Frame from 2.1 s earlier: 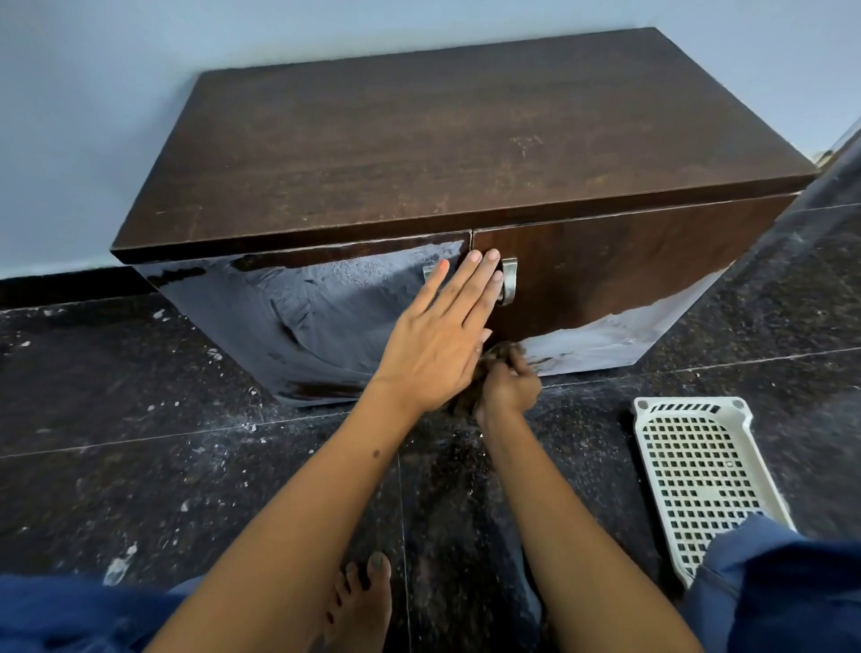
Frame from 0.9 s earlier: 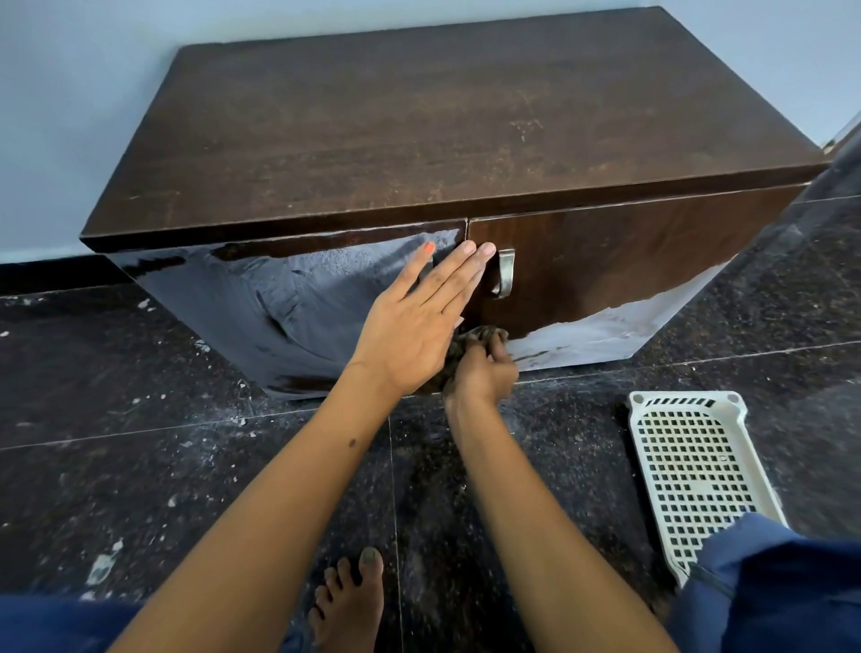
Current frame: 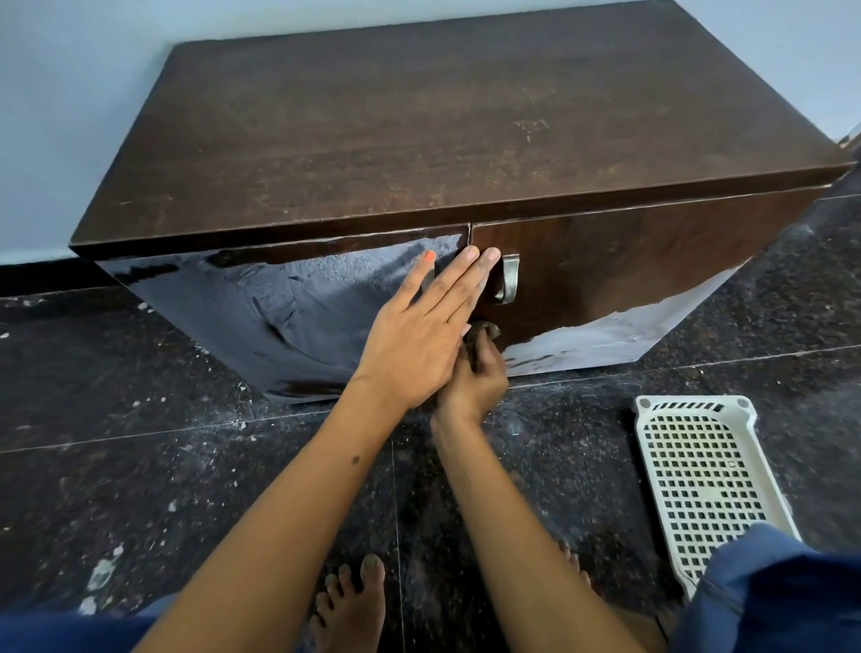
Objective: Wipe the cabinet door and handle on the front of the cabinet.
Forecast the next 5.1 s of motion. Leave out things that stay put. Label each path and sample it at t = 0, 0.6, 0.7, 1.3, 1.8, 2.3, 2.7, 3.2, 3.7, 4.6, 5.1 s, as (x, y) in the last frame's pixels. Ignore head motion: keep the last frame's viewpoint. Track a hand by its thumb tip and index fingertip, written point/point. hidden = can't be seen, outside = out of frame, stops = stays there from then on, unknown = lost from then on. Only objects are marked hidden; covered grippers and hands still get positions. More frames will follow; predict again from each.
dark striped cleaning cloth: (476, 339) (472, 373) (470, 382) (481, 394) (479, 394) (479, 384) (503, 359) (523, 355) (538, 346) (561, 362) (521, 383)
left hand: (468, 315)/(483, 255) (472, 318)/(486, 257) (472, 319)/(484, 257) (473, 321)/(486, 258) (473, 321)/(486, 258) (475, 321)/(487, 259) (494, 327)/(498, 259) (508, 331)/(500, 264) (515, 333)/(514, 266) stops
right hand: (453, 343)/(469, 332) (477, 370)/(472, 362) (479, 375)/(477, 374) (497, 378)/(503, 383) (495, 372)/(472, 371) (493, 373)/(490, 370) (496, 359)/(506, 352) (541, 346)/(555, 338) (548, 342)/(571, 331) (592, 344)/(597, 337) (540, 362)/(536, 364)

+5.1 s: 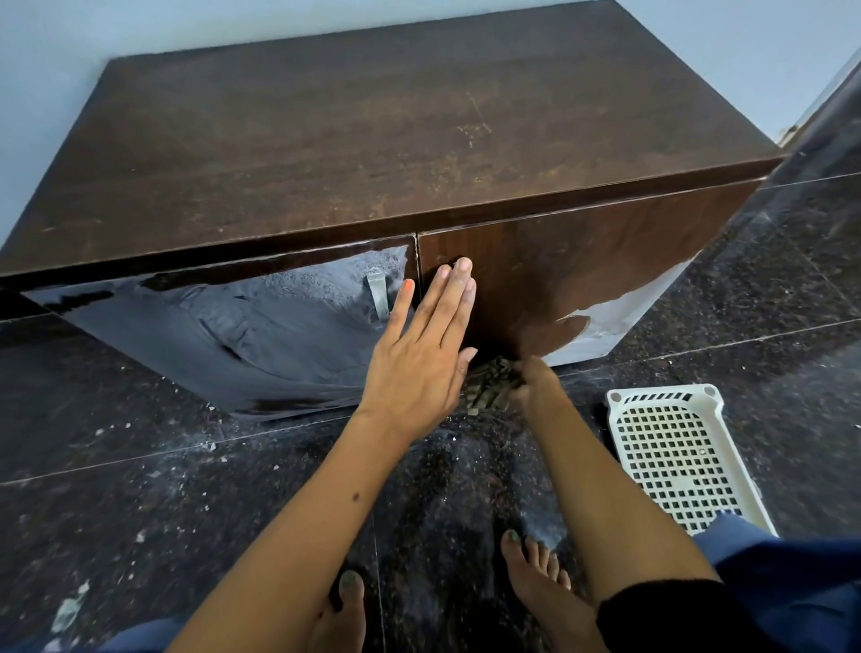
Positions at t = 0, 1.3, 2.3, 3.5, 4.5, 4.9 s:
dark striped cleaning cloth: (492, 385) (527, 373) (562, 351) (601, 333) (611, 317) (635, 309)
right hand: (509, 364)/(507, 365) (564, 351)/(555, 348) (564, 353)/(592, 341) (503, 523)/(512, 535) (633, 313)/(654, 297) (636, 313)/(671, 293)

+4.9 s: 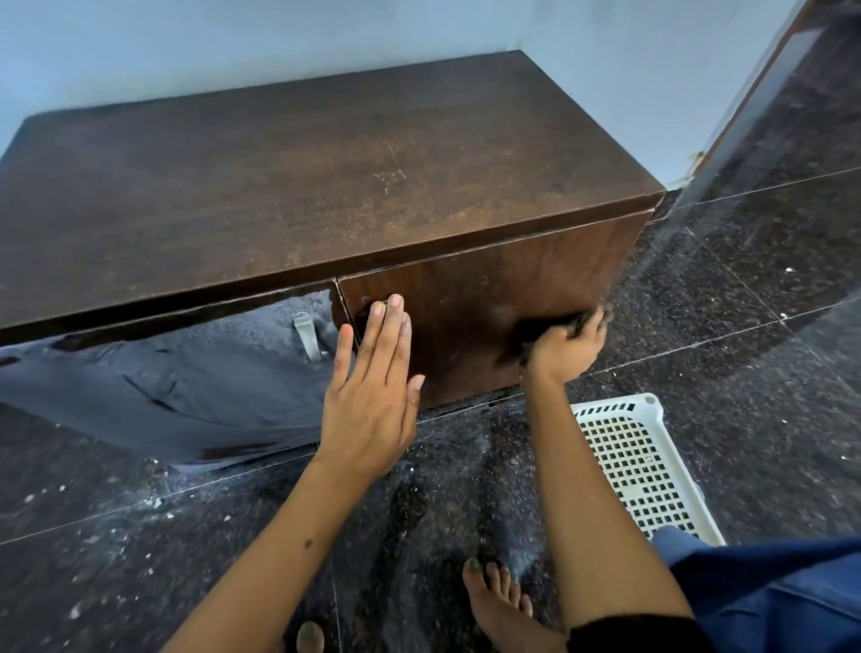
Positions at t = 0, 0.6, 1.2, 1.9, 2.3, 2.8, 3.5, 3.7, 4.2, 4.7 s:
dark striped cleaning cloth: (568, 329) (591, 267) (512, 293) (435, 302) (396, 373) (337, 362) (334, 344) (337, 382) (320, 329) (303, 298)
left hand: (412, 367)/(398, 309) (413, 369)/(399, 309) (382, 399)/(367, 340) (336, 417)/(316, 354) (253, 408)/(209, 351) (215, 367)/(283, 345) (237, 352)/(298, 334) (236, 351)/(300, 332) (238, 349)/(300, 330) (208, 355)/(287, 339)
right hand: (568, 333)/(598, 312) (483, 446)/(491, 423) (484, 310)/(514, 267) (417, 337)/(413, 291) (413, 360)/(434, 323) (335, 375)/(337, 337) (324, 354)/(326, 317) (335, 363)/(334, 332) (318, 345)/(317, 304) (284, 347)/(276, 302)

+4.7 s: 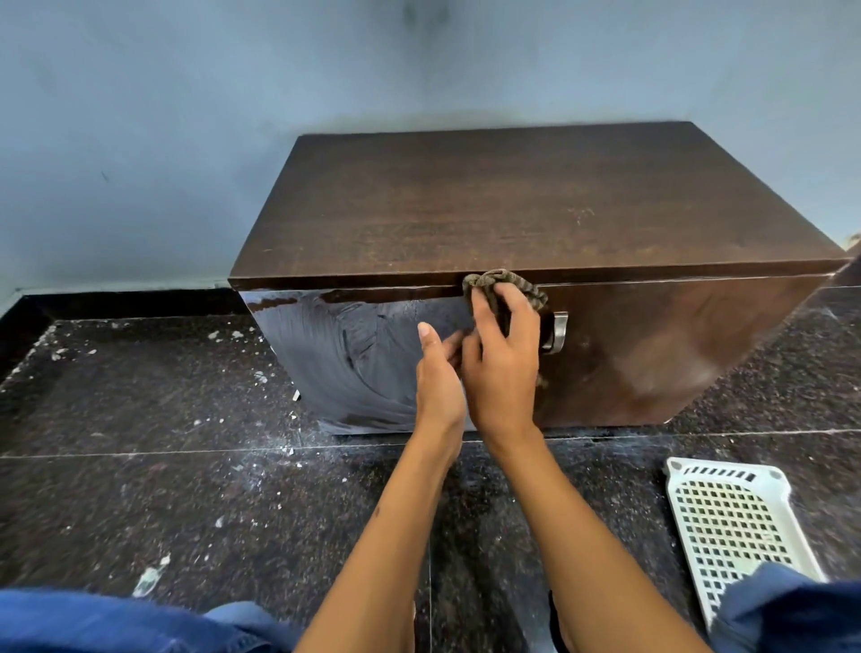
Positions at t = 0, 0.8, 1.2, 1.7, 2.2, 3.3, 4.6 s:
dark striped cleaning cloth: (500, 296) (460, 299) (451, 307) (480, 378) (452, 308) (446, 326) (489, 370)
left hand: (424, 326)/(467, 329) (388, 316)/(406, 309) (363, 318)/(385, 316) (447, 342)/(447, 340) (404, 332)/(415, 331) (382, 304)/(411, 311) (440, 294)/(483, 322)
right hand: (476, 332)/(477, 296) (431, 332)/(437, 307) (437, 345)/(427, 312) (482, 352)/(464, 339) (451, 338)/(444, 307) (444, 365)/(443, 323) (491, 360)/(507, 344)

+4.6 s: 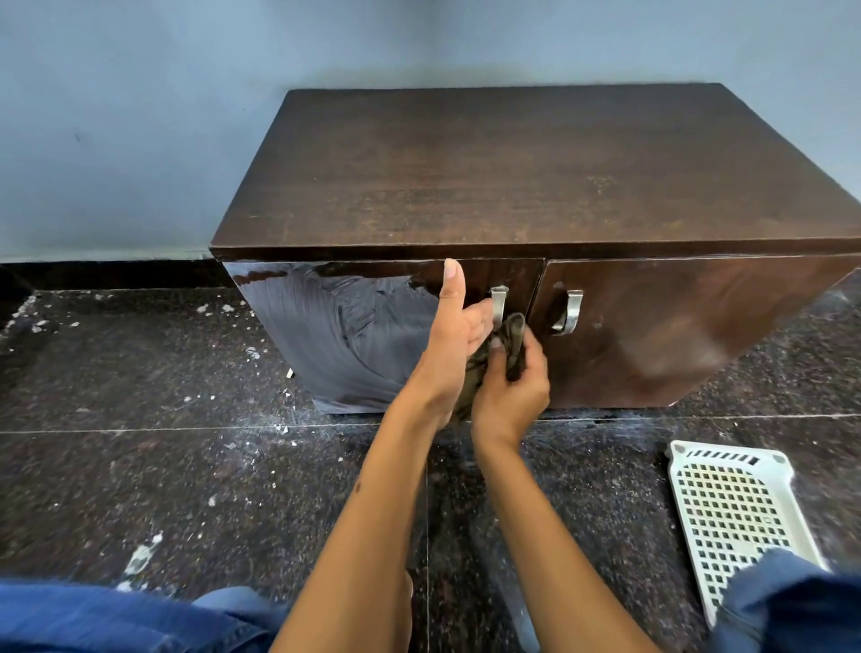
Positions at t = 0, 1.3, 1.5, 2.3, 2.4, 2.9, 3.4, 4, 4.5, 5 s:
dark striped cleaning cloth: (495, 353) (463, 384) (485, 363) (474, 394) (480, 390) (474, 396) (465, 418) (472, 397) (460, 409) (471, 408)
left hand: (446, 269)/(491, 301) (458, 301)/(448, 343) (462, 330)/(461, 306) (399, 308)/(369, 244) (398, 307)/(368, 241) (392, 318)/(358, 260) (416, 349)/(383, 298) (442, 392)/(413, 346) (426, 389)/(396, 347) (421, 383)/(392, 342)
right hand: (497, 342)/(515, 325) (469, 354)/(477, 354) (465, 350)/(477, 352) (488, 367)/(499, 368) (490, 366)/(496, 370) (490, 374)/(492, 378) (483, 395)/(482, 397) (483, 380)/(476, 383) (477, 394)/(475, 397) (485, 394)/(478, 396)

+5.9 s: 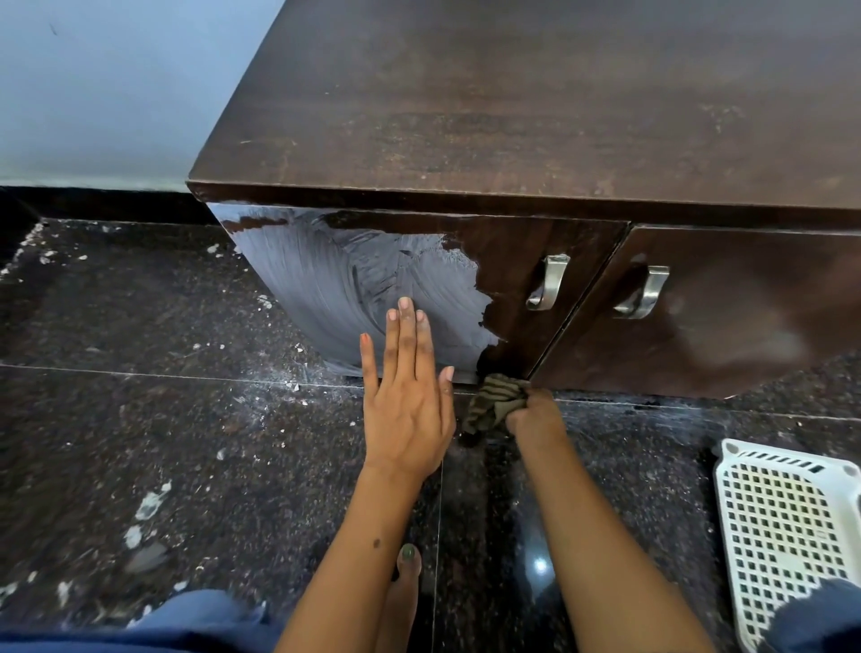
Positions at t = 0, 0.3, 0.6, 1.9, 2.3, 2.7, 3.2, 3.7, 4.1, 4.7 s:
dark striped cleaning cloth: (494, 403) (491, 408) (479, 394) (476, 284) (432, 271) (413, 273) (335, 257) (315, 255) (321, 269) (295, 273)
left hand: (443, 361)/(413, 311) (443, 361)/(413, 312) (444, 362)/(412, 312) (293, 267)/(237, 171) (229, 263)/(180, 172) (231, 262)/(185, 182) (209, 242)/(186, 185) (208, 248)/(183, 186) (179, 227)/(201, 189) (130, 210)/(220, 206)
right hand: (523, 393)/(522, 393) (534, 404)/(531, 409) (494, 381)/(483, 378) (481, 319)/(461, 274) (436, 297)/(417, 263) (408, 291)/(393, 256) (323, 282)/(307, 245) (308, 300)/(288, 265) (301, 313)/(282, 275) (290, 322)/(259, 285)

